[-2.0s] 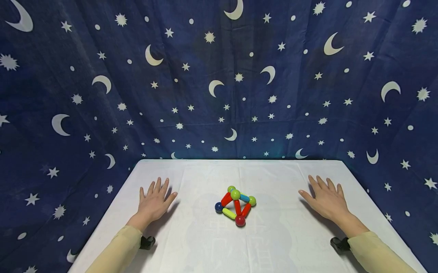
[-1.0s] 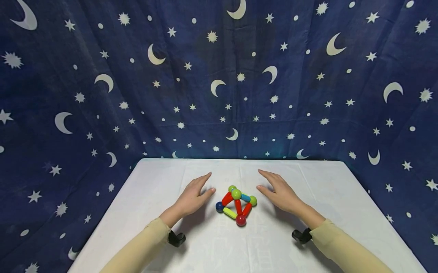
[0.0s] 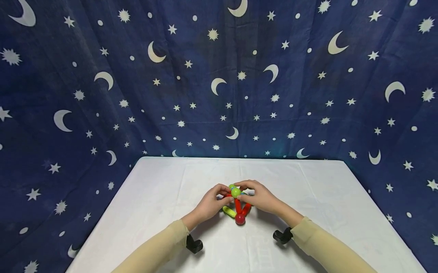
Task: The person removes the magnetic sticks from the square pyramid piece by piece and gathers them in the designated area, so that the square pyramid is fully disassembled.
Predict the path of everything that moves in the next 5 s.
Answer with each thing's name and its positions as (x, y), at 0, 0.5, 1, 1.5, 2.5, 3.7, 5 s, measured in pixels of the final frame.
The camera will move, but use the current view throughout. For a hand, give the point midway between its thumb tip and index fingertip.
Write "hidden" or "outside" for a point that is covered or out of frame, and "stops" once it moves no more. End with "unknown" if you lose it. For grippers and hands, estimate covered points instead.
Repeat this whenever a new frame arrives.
red magnetic stick: (228, 195) (227, 191) (228, 189) (227, 187) (225, 182) (235, 175) (235, 175)
red magnetic stick: (238, 205) (236, 202) (236, 199) (236, 199) (234, 197) (229, 187) (221, 187)

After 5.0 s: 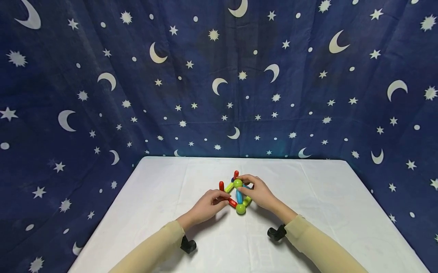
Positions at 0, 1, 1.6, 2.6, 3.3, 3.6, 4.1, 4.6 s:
green magnetic ball: (238, 184) (240, 183) (240, 183) (251, 180) (264, 183) (260, 186) (255, 184) (256, 184)
blue magnetic stick: hidden hidden (246, 193) (251, 190) (257, 190) (254, 192) (250, 190) (250, 190)
red magnetic stick: (236, 174) (246, 173) (246, 173) (246, 173) (246, 173) (245, 176) stops
red magnetic stick: (222, 187) (226, 173) stops
left hand: (230, 200) (238, 189) (238, 188) (227, 187) (250, 189) (254, 191) stops
right hand: (238, 184) (241, 183) (241, 183) (252, 179) (265, 184) (261, 188) (256, 185) (257, 186)

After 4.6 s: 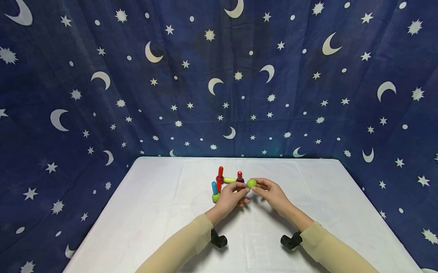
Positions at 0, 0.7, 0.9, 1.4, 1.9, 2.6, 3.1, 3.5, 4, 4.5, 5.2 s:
green magnetic ball: (252, 184) (255, 180) (262, 175) (275, 168) (273, 166) (271, 169) stops
left hand: (250, 189) (251, 190) (250, 192) (243, 200) (242, 201) (243, 201) (243, 201) (243, 200) stops
right hand: (253, 185) (257, 181) (264, 175) (277, 168) (275, 166) (273, 168) (273, 168) (272, 167) (252, 188) (248, 189) (246, 190)

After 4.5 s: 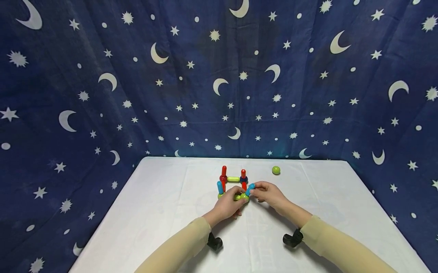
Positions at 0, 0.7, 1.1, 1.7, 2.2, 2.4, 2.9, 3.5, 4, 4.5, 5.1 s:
blue magnetic stick: (250, 189) (250, 189) (251, 189) (256, 186) (256, 186) (256, 186) (253, 186) (269, 186) (280, 182) stops
red magnetic stick: (244, 174) (244, 174) (244, 174) (244, 174) (244, 174) (244, 174) (244, 174) (244, 174) (244, 174) (245, 176) (245, 185)
left hand: (249, 198) (248, 199) (248, 199) (248, 199) (248, 199) (248, 199) (248, 199) (248, 200) (248, 200) (247, 202) (235, 207)
right hand: (252, 190) (251, 191) (252, 191) (272, 185) (269, 185) (266, 185) (257, 184) (271, 185) (284, 183) (269, 176) (245, 187)

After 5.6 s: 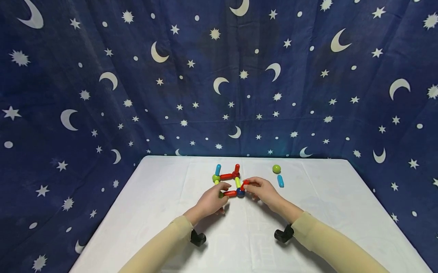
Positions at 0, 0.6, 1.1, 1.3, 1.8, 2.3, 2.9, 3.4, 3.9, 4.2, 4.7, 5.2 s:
red magnetic stick: (245, 184) (248, 185) (248, 185) (249, 184) (249, 185) (260, 179) (291, 180) stops
red magnetic stick: (237, 168) (237, 168) (237, 168) (237, 168) (237, 168) (237, 168) (237, 168) (237, 168) (237, 168) (240, 170) (247, 177) (250, 182)
left hand: (231, 194) (243, 192) (243, 193) (244, 193) (243, 193) (243, 193) (243, 193) (243, 193) (243, 193) (243, 195) (245, 202) (239, 205)
right hand: (246, 186) (251, 184) (251, 185) (251, 185) (251, 185) (264, 177) (295, 179) (293, 180) (293, 178) (295, 172) (257, 177) (250, 184)

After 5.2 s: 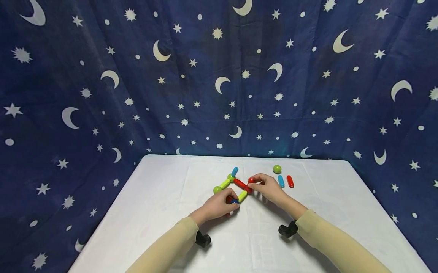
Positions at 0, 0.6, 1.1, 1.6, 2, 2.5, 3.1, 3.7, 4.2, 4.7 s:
red magnetic stick: (251, 182) (247, 184) (250, 185) (250, 184) (254, 182) (300, 174) (301, 181) stops
left hand: (240, 205) (241, 195) (245, 193) (245, 192) (245, 193) (245, 193) (245, 193) (245, 193) (245, 193) (246, 199)
right hand: (251, 184) (247, 187) (251, 185) (252, 184) (256, 181) (303, 173) (305, 182) (304, 182) (308, 175) (267, 177)

